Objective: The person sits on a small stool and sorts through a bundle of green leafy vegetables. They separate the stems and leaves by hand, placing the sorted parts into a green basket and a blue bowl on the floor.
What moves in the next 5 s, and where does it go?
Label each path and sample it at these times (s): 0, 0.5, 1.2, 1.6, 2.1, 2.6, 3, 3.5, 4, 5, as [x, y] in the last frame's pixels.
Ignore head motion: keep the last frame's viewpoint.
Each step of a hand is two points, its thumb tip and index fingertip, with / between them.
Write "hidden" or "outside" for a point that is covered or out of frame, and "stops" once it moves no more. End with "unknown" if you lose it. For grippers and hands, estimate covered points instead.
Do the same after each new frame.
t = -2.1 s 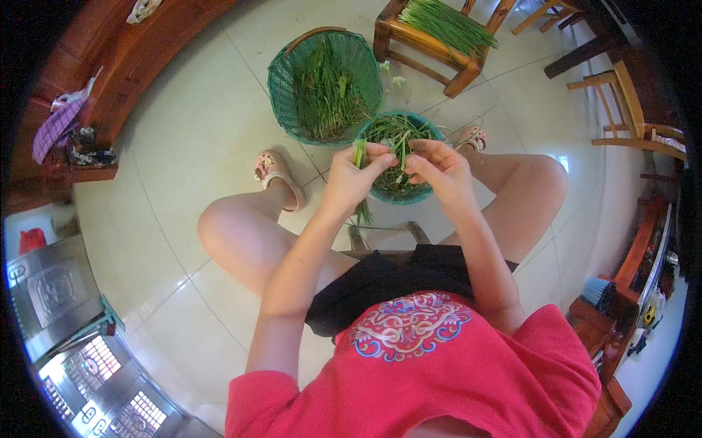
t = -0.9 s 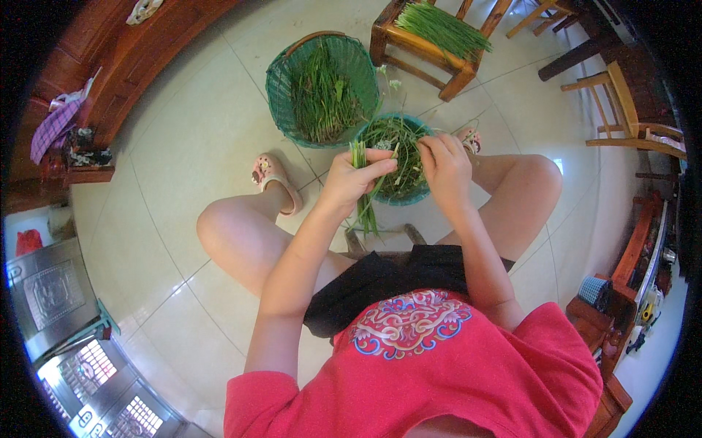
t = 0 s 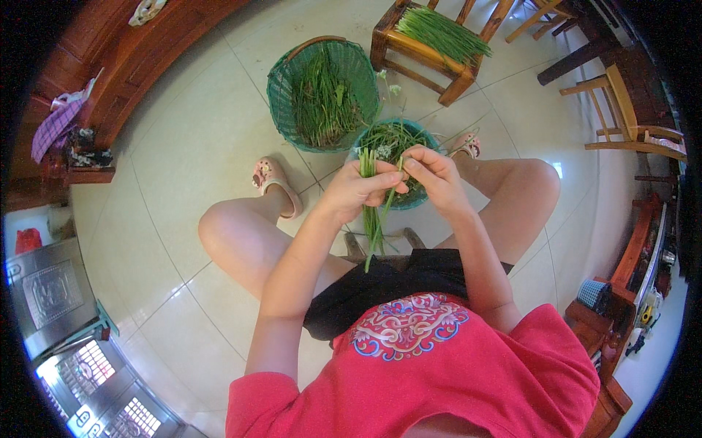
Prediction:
bunch of trimmed green chives: [370, 195] [368, 194] [339, 178] [328, 173] [318, 166] [283, 176] [275, 161] [301, 155] [334, 168] [361, 200]
single green chive stalk: [389, 197] [388, 196] [371, 174] [361, 173] [348, 154] [292, 161] hidden hidden hidden hidden
single green chive stalk: hidden hidden hidden hidden hidden hidden hidden [318, 107] [344, 139] [384, 189]
left hand: [397, 175]/[400, 174] [394, 170]/[398, 169] [356, 138]/[354, 139] [341, 130]/[338, 132] [327, 125]/[325, 124] [260, 138]/[271, 138] [281, 136]/[301, 139] [309, 134]/[319, 133] [358, 172]/[376, 158] [393, 181]/[387, 179]
right hand: [408, 163]/[403, 163] [433, 164]/[428, 153] [383, 193]/[373, 197] [389, 197]/[375, 197] [379, 199]/[368, 198] [382, 136]/[377, 128] [327, 145]/[334, 144] [334, 122]/[342, 123] [402, 182]/[402, 186] [432, 152]/[436, 150]

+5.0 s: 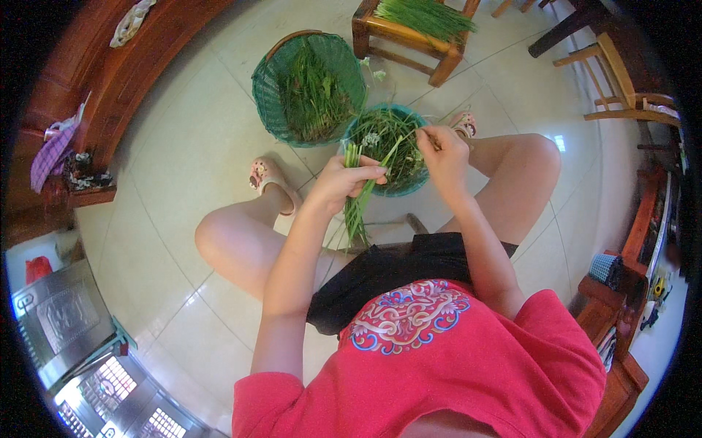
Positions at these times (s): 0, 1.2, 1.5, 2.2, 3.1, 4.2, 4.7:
bunch of trimmed green chives: [352, 192] [353, 176] [356, 179] [353, 178] [356, 180] [348, 170] [332, 170]
single green chive stalk: [375, 178] [378, 191] [380, 195] [378, 197] [377, 185] [361, 164] [349, 161]
left hand: [383, 170]/[377, 168] [386, 163]/[383, 160] [388, 167]/[387, 163] [390, 168]/[383, 163] [388, 166]/[387, 159] [375, 150]/[373, 144] [353, 137]/[355, 134]
right hand: [422, 135]/[426, 132] [395, 151]/[391, 149] [395, 155]/[391, 152] [395, 157]/[393, 154] [404, 141]/[398, 139] [398, 135]/[402, 127] [428, 120]/[427, 117]

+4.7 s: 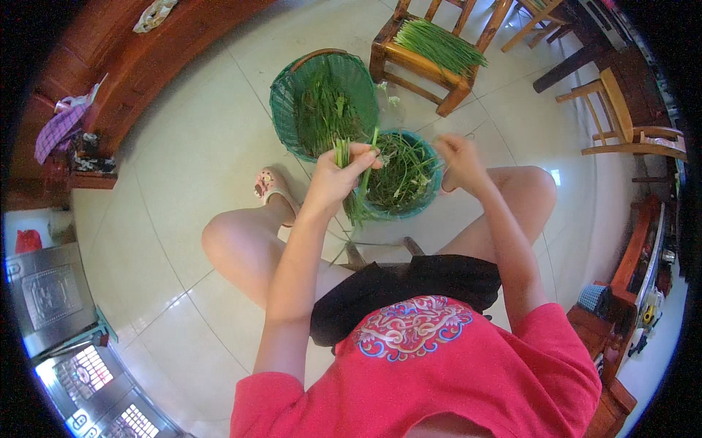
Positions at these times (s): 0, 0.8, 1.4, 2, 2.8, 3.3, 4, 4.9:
bunch of trimmed green chives: [348, 184] [331, 186] [327, 181] [323, 177] [314, 171] [305, 169] [273, 185] [289, 167]
single green chive stalk: [365, 177] [366, 175] [368, 172] [362, 170] [355, 162] [343, 161] [295, 185] hidden
left hand: [372, 155]/[373, 152] [347, 141]/[345, 142] unknown
right hand: [438, 147]/[438, 144] [417, 171]/[411, 166] [400, 220]/[386, 218] [402, 195]/[392, 196] [400, 206]/[385, 207] [403, 210]/[390, 206] [365, 127]/[354, 126] [343, 125]/[348, 130]

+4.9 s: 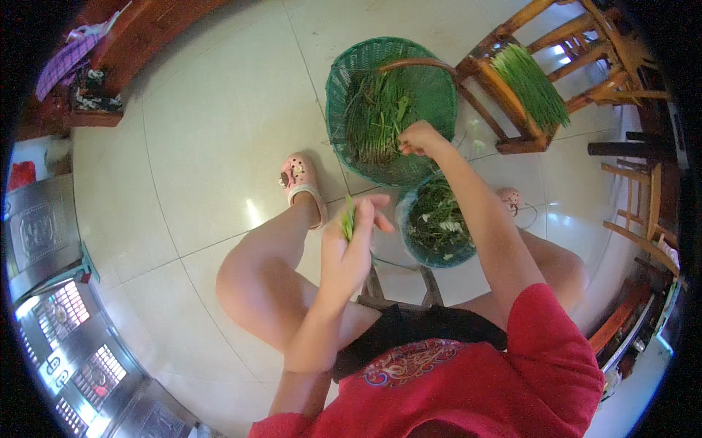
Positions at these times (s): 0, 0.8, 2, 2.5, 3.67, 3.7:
bunch of trimmed green chives: [349, 222] [427, 241] [405, 271] [407, 269] [420, 282] [420, 282]
single green chive stalk: [393, 123] [441, 254] [426, 261] [429, 260] [440, 273] [440, 273]
left hand: [367, 205]/[382, 203] [442, 260]/[441, 248] [443, 263]/[438, 254] [443, 256]/[437, 246] [456, 261]/[453, 257] [456, 261]/[453, 257]
right hand: [400, 136]/[404, 144] [478, 250]/[470, 246] [483, 228]/[479, 226] [468, 241]/[471, 232] [467, 249]/[459, 249] [467, 249]/[459, 249]

